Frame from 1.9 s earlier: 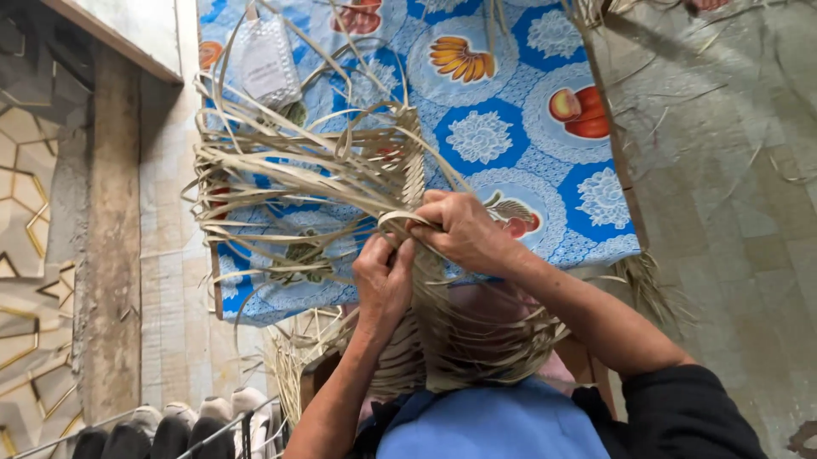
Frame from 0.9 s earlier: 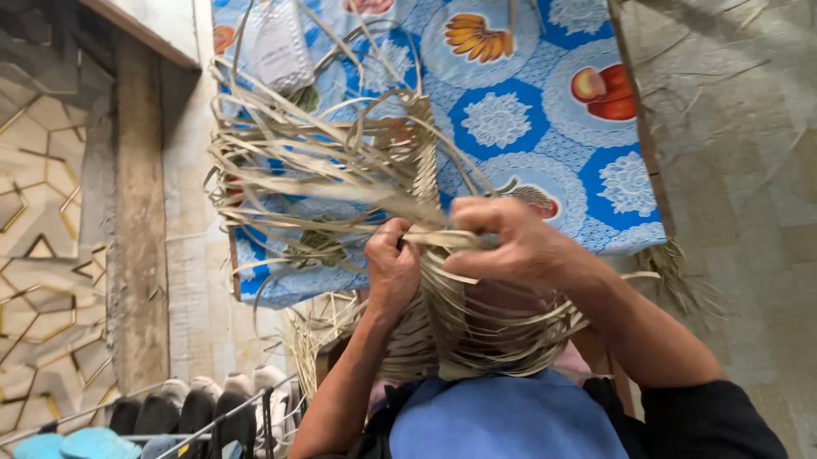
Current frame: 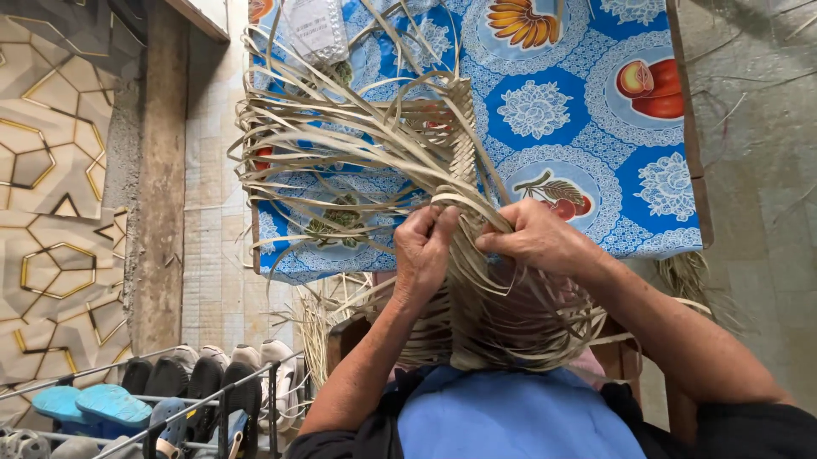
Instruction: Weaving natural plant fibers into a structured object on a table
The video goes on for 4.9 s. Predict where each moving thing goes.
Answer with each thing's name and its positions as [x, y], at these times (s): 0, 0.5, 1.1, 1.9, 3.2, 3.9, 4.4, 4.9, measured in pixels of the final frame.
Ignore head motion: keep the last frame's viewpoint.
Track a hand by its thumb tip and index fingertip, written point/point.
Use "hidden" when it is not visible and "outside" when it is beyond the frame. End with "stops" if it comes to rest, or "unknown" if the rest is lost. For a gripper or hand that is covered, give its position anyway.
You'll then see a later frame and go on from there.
partly woven palm-leaf piece with loose strands: [460, 223] [462, 220] [459, 220] [459, 219] [441, 211] [426, 207] [434, 230] [497, 236]
left hand: [448, 210]/[448, 226] [458, 219]/[451, 219] [458, 212]/[453, 218] [453, 212]/[450, 220] [435, 198]/[437, 184] [310, 127]/[253, 125] [434, 224]/[422, 234] [490, 287]/[473, 297]
right hand: [477, 244]/[485, 255] [481, 233]/[485, 238] [464, 216]/[446, 220] [444, 192]/[449, 191] [516, 272]/[517, 268] [553, 305]/[560, 294] [453, 196]/[445, 182] [519, 252]/[523, 249]

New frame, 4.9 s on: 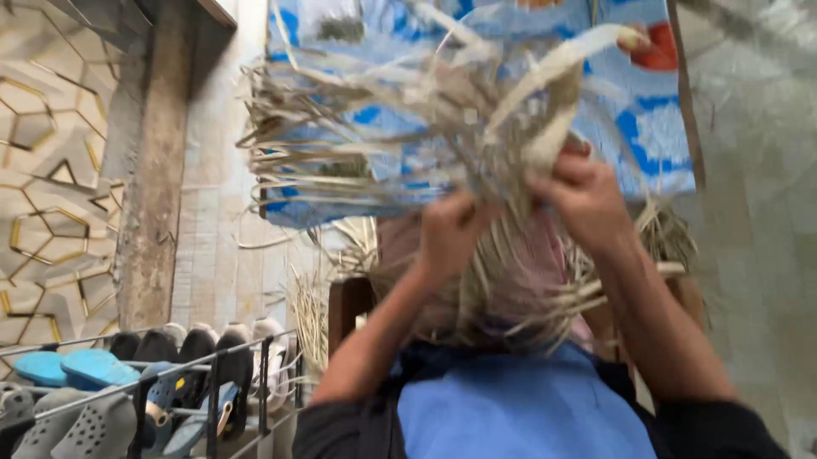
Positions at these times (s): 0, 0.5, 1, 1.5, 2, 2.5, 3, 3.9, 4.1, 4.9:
partly woven palm-leaf piece with loose strands: [504, 172] [484, 174] [482, 168] [459, 142] [456, 169] [468, 152] [478, 158] [471, 139] [472, 149] [465, 147]
left hand: [497, 219]/[480, 232] [408, 296]/[396, 321] [463, 309]/[473, 303] [398, 282]/[422, 260] [415, 298]/[429, 285] [449, 173]/[433, 143] [340, 24]/[336, 31] [470, 117]/[460, 126] [480, 137]/[463, 135] [443, 126]/[435, 134]
right hand: [525, 189]/[528, 189] [504, 120]/[519, 124] [496, 111]/[504, 111] [492, 106]/[489, 93] [485, 106]/[491, 109] [469, 123]/[470, 124] [480, 150]/[471, 134] [461, 138]/[467, 123] [468, 143]/[481, 127] [472, 138]/[472, 133]

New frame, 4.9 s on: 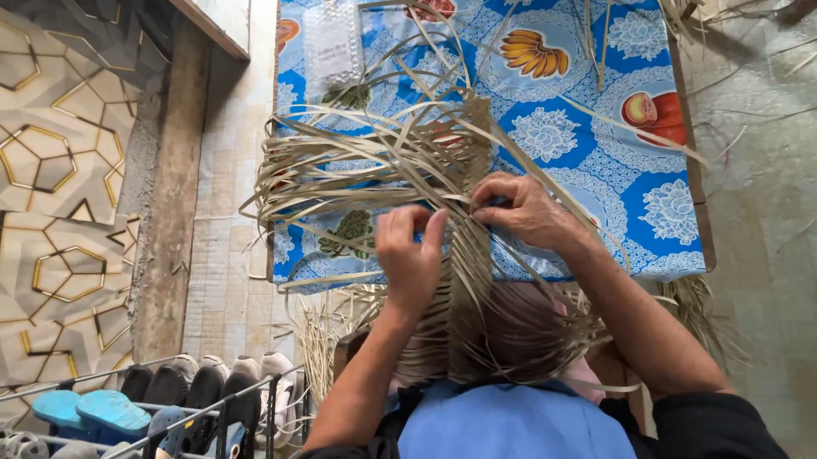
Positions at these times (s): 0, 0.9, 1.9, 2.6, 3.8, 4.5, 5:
left hand: [442, 210]/[434, 214] [220, 243]/[140, 238] [441, 240]/[434, 233] [443, 250]/[439, 246] [449, 238]/[449, 240] stops
right hand: [472, 216]/[472, 210] [475, 205]/[464, 192] [467, 234]/[462, 213] [469, 198]/[465, 195] [454, 116]/[463, 102] [468, 210]/[475, 206] [448, 226]/[459, 207]

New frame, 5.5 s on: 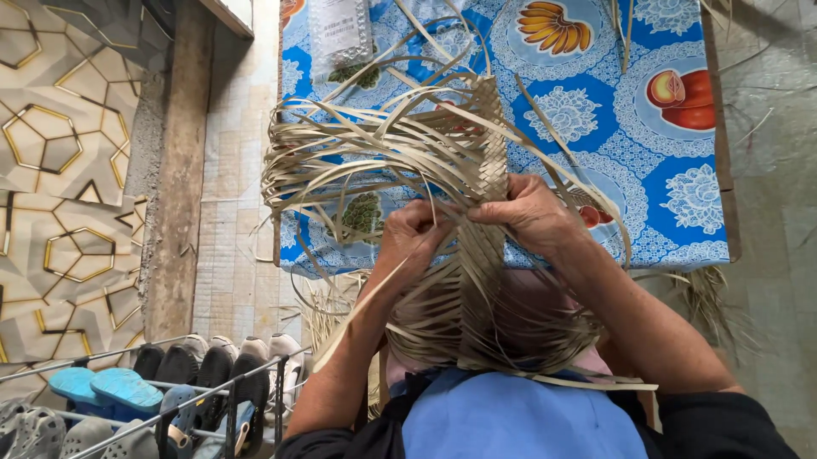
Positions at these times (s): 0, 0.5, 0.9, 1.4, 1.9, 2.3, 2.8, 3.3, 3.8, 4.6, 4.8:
left hand: [455, 225]/[454, 219] [466, 222]/[463, 228] [460, 219]/[458, 225] [459, 222]/[464, 218] [464, 215]/[465, 215] [464, 214]/[466, 218] [473, 222]/[475, 219] [469, 220]/[467, 217] [466, 214]/[467, 219] [467, 206]/[471, 212] [462, 213]/[463, 221]
right hand: [461, 215]/[469, 199] [460, 212]/[469, 196] [461, 206]/[460, 205] [463, 230]/[466, 225] [487, 268]/[497, 270] [492, 243]/[494, 242] [489, 244]/[486, 236] [487, 222]/[462, 216] [482, 204]/[471, 203] [490, 250]/[492, 244] [497, 235]/[507, 248]

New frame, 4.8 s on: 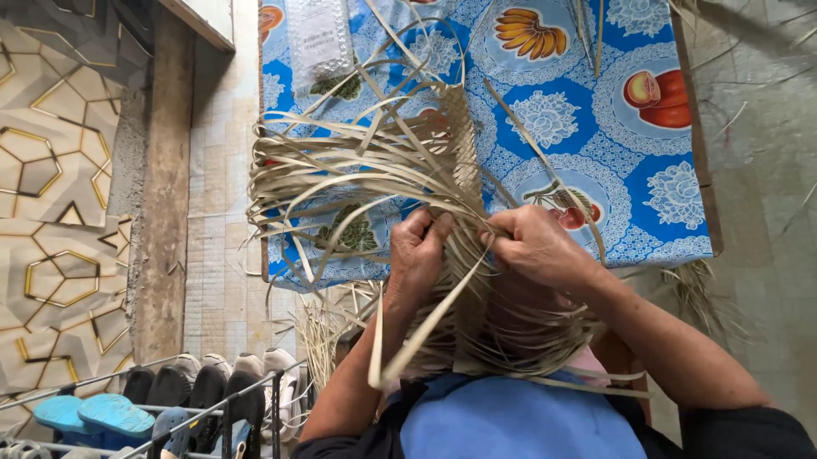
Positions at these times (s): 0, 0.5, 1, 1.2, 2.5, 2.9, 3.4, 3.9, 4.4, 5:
left hand: [447, 219]/[449, 227] [459, 225]/[454, 226] [460, 222]/[450, 234] [455, 218]/[453, 231] [454, 214]/[460, 221] [466, 223]/[459, 238] [458, 223]/[454, 233] [447, 218]/[449, 227] [440, 216]/[438, 234] [462, 209]/[441, 239]
right hand: [482, 240]/[493, 253] [476, 245]/[479, 246] [465, 215]/[463, 227] [469, 223]/[464, 233] [475, 230]/[496, 239] [480, 243]/[498, 248] [461, 215]/[456, 225] [442, 200]/[450, 204] [460, 209]/[463, 214] [560, 295]/[578, 289]

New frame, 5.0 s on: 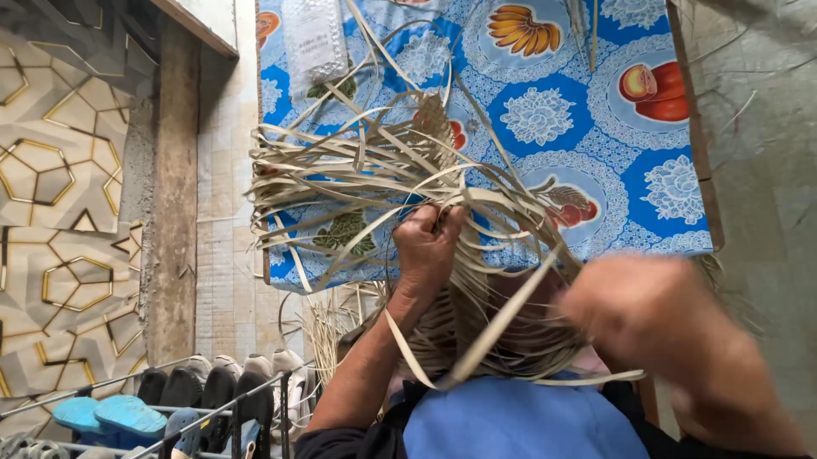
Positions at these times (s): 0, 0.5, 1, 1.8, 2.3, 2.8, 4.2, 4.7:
partly woven palm-leaf piece with loose strands: [460, 226] [459, 225] [472, 229] [466, 229] [451, 236] stops
left hand: [456, 208]/[435, 238] [460, 213]/[443, 201] [484, 220]/[479, 210] [360, 181]/[340, 166] outside/[516, 432] [391, 311]/[393, 299] [282, 317]/[228, 306] [409, 311]/[428, 304]
right hand: [551, 293]/[569, 286] [475, 286]/[455, 272] [492, 261]/[508, 232] [508, 276]/[517, 247] [564, 413]/[471, 300] [596, 232]/[557, 259] [581, 277]/[566, 289] [504, 335]/[486, 330]

